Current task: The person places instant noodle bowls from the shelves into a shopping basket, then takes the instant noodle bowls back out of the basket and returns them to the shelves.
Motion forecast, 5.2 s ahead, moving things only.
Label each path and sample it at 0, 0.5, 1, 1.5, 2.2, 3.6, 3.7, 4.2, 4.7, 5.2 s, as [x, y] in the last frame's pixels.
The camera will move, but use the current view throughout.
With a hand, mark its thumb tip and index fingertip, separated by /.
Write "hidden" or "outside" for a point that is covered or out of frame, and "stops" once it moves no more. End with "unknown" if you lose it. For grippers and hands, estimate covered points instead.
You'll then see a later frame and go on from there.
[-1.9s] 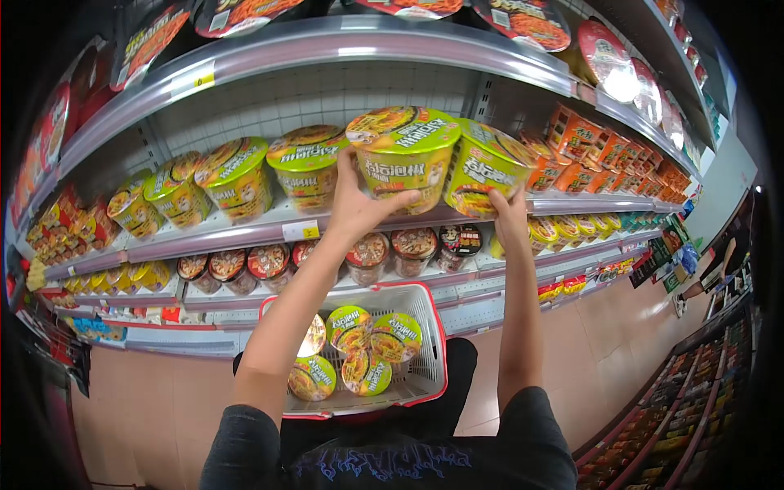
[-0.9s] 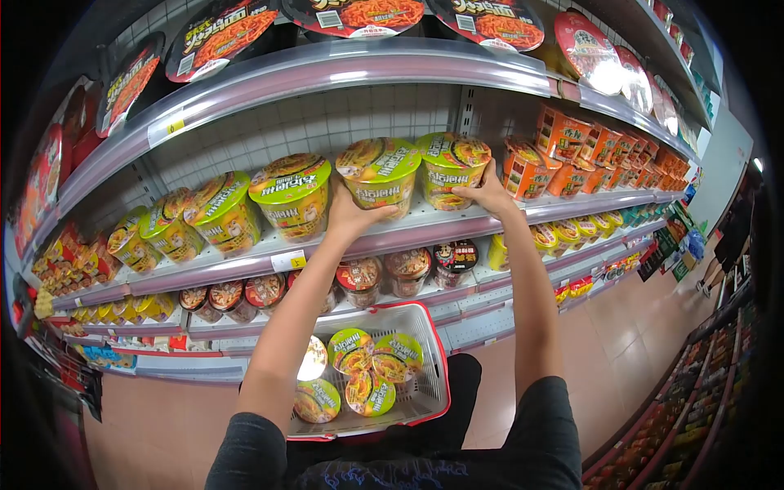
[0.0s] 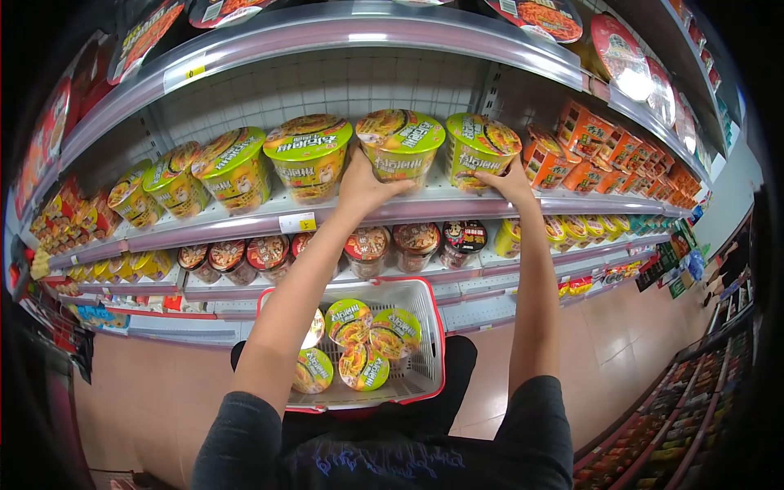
green instant noodle bowl: [364, 367] [364, 367] [364, 367] [362, 366] [347, 380] [312, 364] [313, 365] [317, 372] [318, 354] [297, 350]
green instant noodle bowl: [394, 333] [394, 333] [388, 331] [391, 329] [361, 352] [381, 361] [379, 356] [388, 360] [386, 351] [363, 344]
left hand: [412, 184]/[370, 138] [358, 269]/[340, 228] [319, 372]/[310, 360] [345, 377]/[339, 365] [325, 377]/[333, 369] [294, 365]/[305, 360] [294, 365]/[304, 360] [283, 367]/[303, 364] [275, 350]/[322, 344] [255, 349]/[305, 336]
right hand: [476, 175]/[500, 142] [476, 213]/[540, 196] [384, 359]/[401, 313] [392, 353]/[394, 311] [363, 362]/[354, 328] [397, 365]/[400, 333] [397, 359]/[395, 330] [421, 340]/[395, 332] [417, 330]/[395, 323] [396, 324]/[382, 313]

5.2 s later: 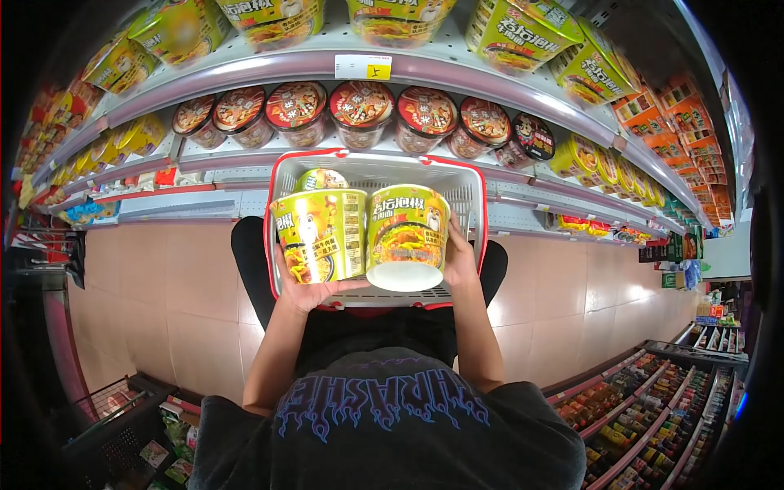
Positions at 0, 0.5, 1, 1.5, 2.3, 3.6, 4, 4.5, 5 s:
green instant noodle bowl: [322, 236] [328, 241] [348, 224] [360, 218] [523, 75] outside outside outside outside
green instant noodle bowl: [407, 236] [409, 236] [430, 230] [431, 235] [597, 165] [616, 15] [607, 10] [598, 7] [598, 7]
left hand: [273, 240]/[337, 220] [276, 243]/[325, 229] [325, 227]/[334, 216] [372, 251]/[334, 206] [499, 178]/[445, 38] outside outside outside outside
right hand: [453, 221]/[436, 203] [431, 240]/[437, 203] [462, 242]/[432, 224] [455, 249]/[428, 235] [585, 224]/[601, 167] [596, 27]/[674, 51] [590, 28]/[668, 43] [593, 30]/[614, 18] [600, 39]/[669, 50]

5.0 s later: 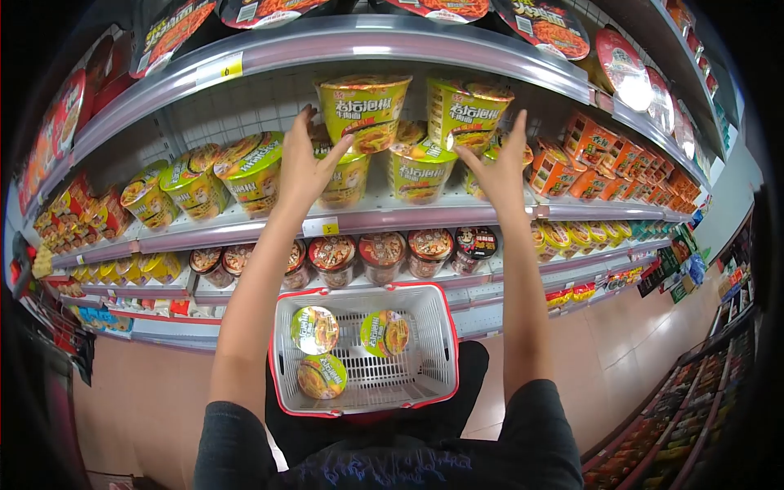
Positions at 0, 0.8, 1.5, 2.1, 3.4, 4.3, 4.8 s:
green instant noodle bowl: [385, 333] [378, 329] [366, 354] [348, 350] [329, 351] stops
left hand: [348, 137]/[313, 114] [330, 381]/[312, 359] [375, 385]/[346, 339] [316, 360]/[335, 348] [282, 358]/[313, 340] [261, 360]/[296, 335] [263, 358]/[300, 335]
right hand: [465, 148]/[520, 115] [374, 354]/[391, 308] [376, 363]/[380, 326] [363, 374]/[373, 335] [337, 393]/[350, 327] [329, 408]/[328, 349] [334, 399]/[332, 346]

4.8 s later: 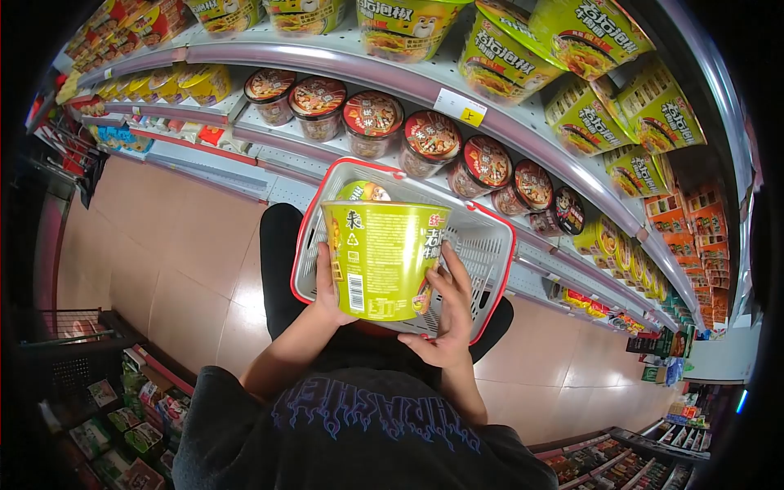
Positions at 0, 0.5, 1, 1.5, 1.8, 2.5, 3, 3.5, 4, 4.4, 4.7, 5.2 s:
green instant noodle bowl: [385, 258] [384, 260] [382, 246] [411, 140] outside outside outside stops
green instant noodle bowl: [347, 264] [347, 264] [347, 264] [347, 264] [347, 264] [347, 264] [347, 264] [347, 264] [355, 263] [365, 271] [406, 282] [434, 270]
left hand: [311, 240]/[371, 226] [326, 223]/[386, 214] [327, 229]/[372, 219] [361, 175]/[347, 112] [419, 25]/outside outside outside [351, 234]/[343, 212] [347, 257]/[335, 236] [370, 264]/[356, 243] [400, 284]/[387, 260] [406, 274]/[415, 241]
right hand: [395, 335]/[427, 271] [391, 326]/[427, 273] [395, 316]/[438, 252] [417, 231]/[489, 150] [451, 87]/[523, 8] outside [456, 50]/outside [394, 253]/[410, 233] [371, 267]/[370, 264] [379, 278]/[381, 274] [408, 281]/[421, 269] [464, 265]/[459, 265]

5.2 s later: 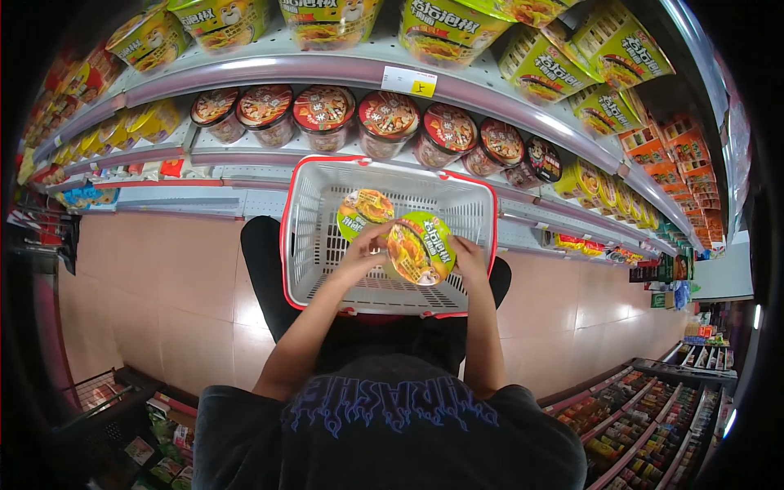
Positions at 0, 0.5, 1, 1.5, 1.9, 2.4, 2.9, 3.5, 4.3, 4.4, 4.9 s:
green instant noodle bowl: [420, 249] [397, 244] [378, 211] [373, 211] [380, 211] [378, 220] [394, 222] [424, 212] [165, 2] outside outside
left hand: [393, 259]/[394, 224] [384, 248]/[367, 216] [316, 208]/[369, 201] [333, 212]/[391, 211] [336, 208]/[399, 210] [345, 225]/[339, 200] [382, 239]/[347, 185] [403, 266]/[364, 181] [197, 97]/[136, 39] [181, 50]/[122, 16] outside
right hand: [449, 236]/[445, 236] [455, 214]/[435, 225] [440, 237]/[433, 204] [435, 261]/[435, 202] [470, 265]/[439, 205] [421, 250]/[427, 209] [407, 249]/[418, 213] [464, 230]/[428, 211] [202, 72]/outside [163, 36]/outside [199, 10]/outside

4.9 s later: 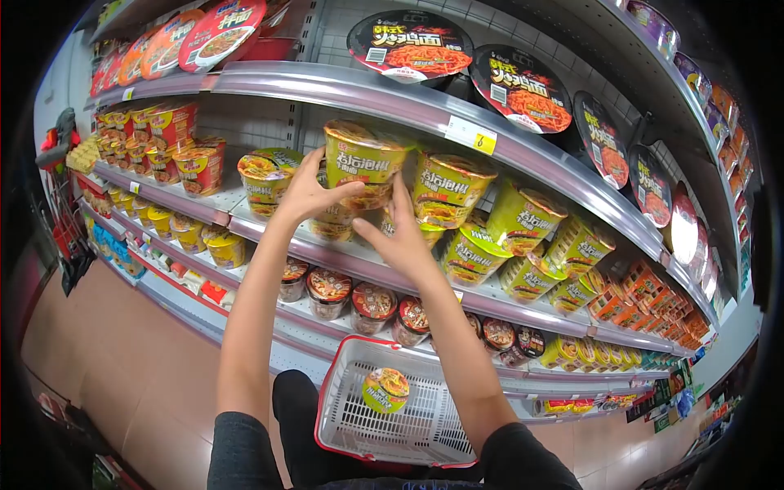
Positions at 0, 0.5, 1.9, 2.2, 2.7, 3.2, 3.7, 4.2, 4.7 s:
green instant noodle bowl: [385, 391] [385, 391] [398, 385] [415, 383] [411, 375] [415, 371] [409, 370] [434, 368] [431, 375]
left hand: [358, 187]/[326, 146] [355, 183]/[321, 143] [381, 388]/[372, 383] [406, 396]/[390, 362] [409, 402]/[383, 360] [378, 388]/[393, 372] [416, 397]/[379, 357] [428, 406]/[408, 361] [427, 403]/[404, 356]
right hand: [356, 221]/[400, 172] [368, 291]/[384, 244] [405, 403]/[422, 382] [443, 376]/[445, 369] [459, 375]/[446, 365] [482, 378]/[459, 360] [440, 385]/[443, 364] [454, 384]/[436, 370] [454, 389]/[433, 374]

